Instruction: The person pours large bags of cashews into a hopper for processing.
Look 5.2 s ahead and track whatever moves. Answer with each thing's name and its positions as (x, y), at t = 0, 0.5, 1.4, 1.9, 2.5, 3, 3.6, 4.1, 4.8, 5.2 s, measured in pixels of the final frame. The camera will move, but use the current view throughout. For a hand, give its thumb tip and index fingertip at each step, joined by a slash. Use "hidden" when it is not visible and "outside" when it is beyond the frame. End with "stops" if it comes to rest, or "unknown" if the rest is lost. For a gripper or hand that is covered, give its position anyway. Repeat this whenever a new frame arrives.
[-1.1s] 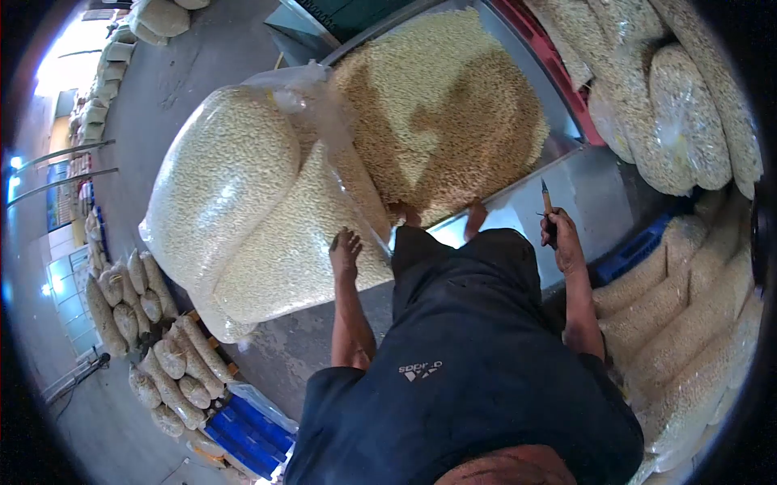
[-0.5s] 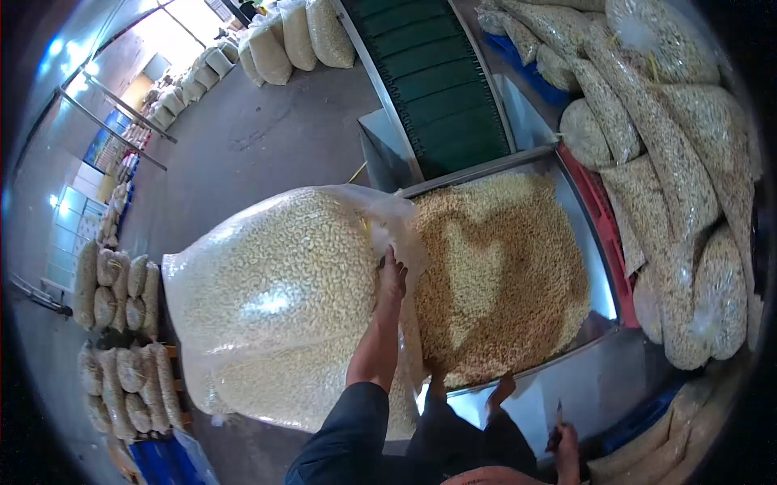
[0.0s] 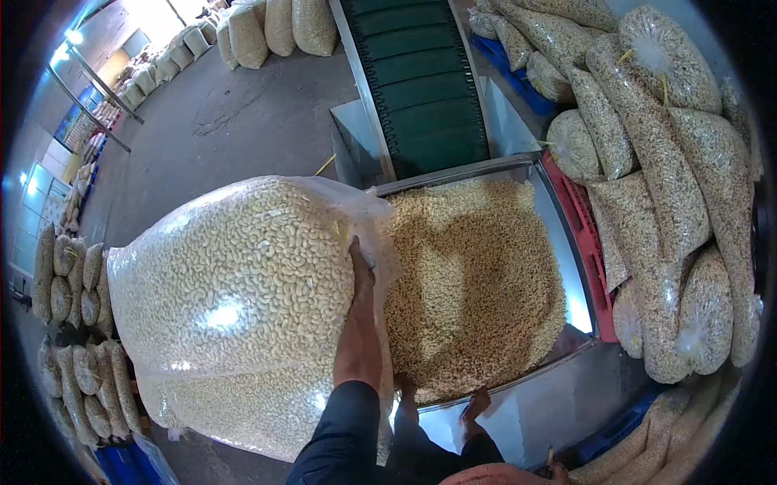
large clear bag of cashews: (237, 276) (268, 289) (282, 284) (280, 285) (278, 288) stops
small knife: (550, 460) (557, 459) (384, 281) (377, 281) (372, 278) (366, 280) hidden hidden hidden hidden
yellow plastic tie: (342, 230) (356, 262) (357, 267) (354, 272) (353, 276) (355, 276) (348, 273) (346, 270) (341, 269) (339, 268)
left hand: (351, 235)/(356, 235) (373, 284)/(377, 285) (374, 279)/(370, 279) (376, 282)/(371, 281) (381, 288)/(374, 285) (367, 286)/(369, 282) (374, 286)/(370, 283) (375, 287)/(371, 285) (376, 285)/(372, 283) (378, 281)/(373, 280)
right hand: (554, 455)/(547, 462) (561, 453)/(554, 457) (390, 286)/(402, 284) (382, 288)/(389, 281) (381, 281)/(388, 275) (381, 280)/(388, 281) (372, 290)/(373, 288) (364, 291)/(364, 288) (369, 290)/(370, 290) (372, 277)/(376, 281)

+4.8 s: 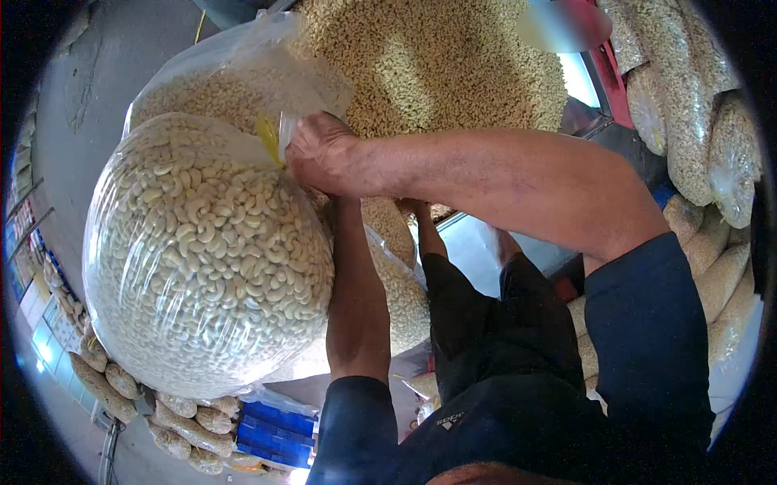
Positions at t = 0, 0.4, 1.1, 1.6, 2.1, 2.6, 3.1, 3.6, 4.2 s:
large clear bag of cashews: (209, 252) (210, 252) (211, 250) (210, 253) (212, 251) (206, 234) (217, 239) (215, 226) (197, 241)
small knife: hidden hidden hidden hidden (316, 147) (567, 252) (584, 267) (590, 271) (586, 258)
yellow plastic tie: (268, 138) (264, 138) (271, 132) (267, 131) (259, 123) (409, 369) (409, 369) (409, 369) hidden
left hand: (319, 141)/(313, 140) (320, 135)/(313, 135) (318, 136)/(315, 139) (322, 132)/(317, 133) (338, 121)/(332, 121) (355, 136)/(367, 140) (398, 185)/(397, 185) (398, 187)/(400, 192) (398, 162)/(398, 170)
right hand: (311, 167)/(313, 164) (305, 145)/(314, 147) (308, 164)/(314, 158) (298, 149)/(302, 148) (334, 143)/(352, 132) (567, 257)/(574, 262) (586, 267)/(582, 278) (593, 274)/(585, 285) (586, 259)/(584, 276)

